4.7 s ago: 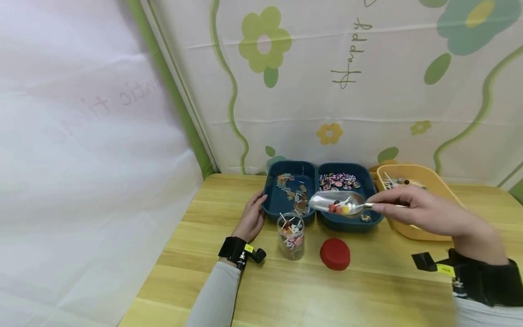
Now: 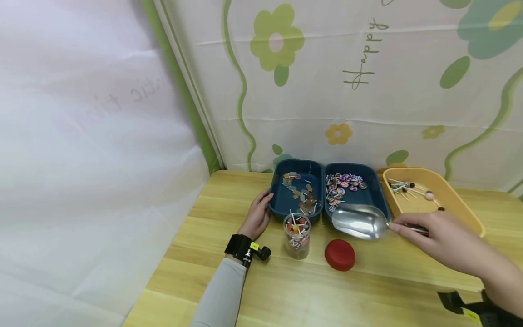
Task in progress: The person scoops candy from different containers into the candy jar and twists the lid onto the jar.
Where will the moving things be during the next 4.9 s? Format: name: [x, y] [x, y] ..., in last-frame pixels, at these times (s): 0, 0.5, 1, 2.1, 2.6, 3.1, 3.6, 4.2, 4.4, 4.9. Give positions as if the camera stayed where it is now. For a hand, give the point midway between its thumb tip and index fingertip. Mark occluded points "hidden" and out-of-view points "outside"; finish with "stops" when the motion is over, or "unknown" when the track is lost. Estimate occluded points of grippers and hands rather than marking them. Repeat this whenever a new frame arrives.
metal scoop: [364, 223] [386, 252] [387, 248] stops
red jar lid: [340, 254] [340, 254] [340, 254] [302, 202] [309, 231] [317, 234] [319, 233] [327, 235] stops
clear candy jar: [297, 237] [297, 237] [297, 237] [303, 236] [306, 247] [312, 250] hidden hidden hidden hidden
left hand: [271, 191] [272, 190] [270, 189] [309, 232] [318, 241] [326, 242] [337, 250] [343, 248] [342, 258] [345, 253]
right hand: [395, 233] [417, 257] [385, 249] [293, 202] [299, 232] [305, 236] [308, 242] [308, 233] [308, 244] [311, 240]

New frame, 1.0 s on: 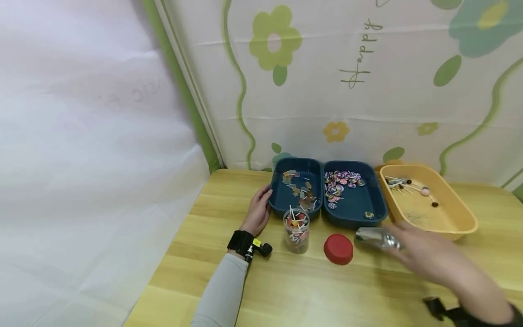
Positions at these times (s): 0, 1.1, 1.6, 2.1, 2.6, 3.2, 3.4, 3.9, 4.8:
red jar lid: [338, 249] [301, 198] [309, 226] [316, 229] [318, 228] [326, 230] [325, 236] [326, 233] [333, 231]
clear candy jar: [297, 232] [303, 232] [305, 242] [311, 245] hidden hidden hidden hidden [328, 250]
left hand: [270, 187] [309, 228] [317, 236] [325, 236] [336, 244] [341, 242] [340, 252] [343, 247] [340, 232]
right hand: [381, 243] [293, 197] [298, 227] [304, 231] [307, 236] [308, 228] [308, 238] [310, 235] [353, 193]

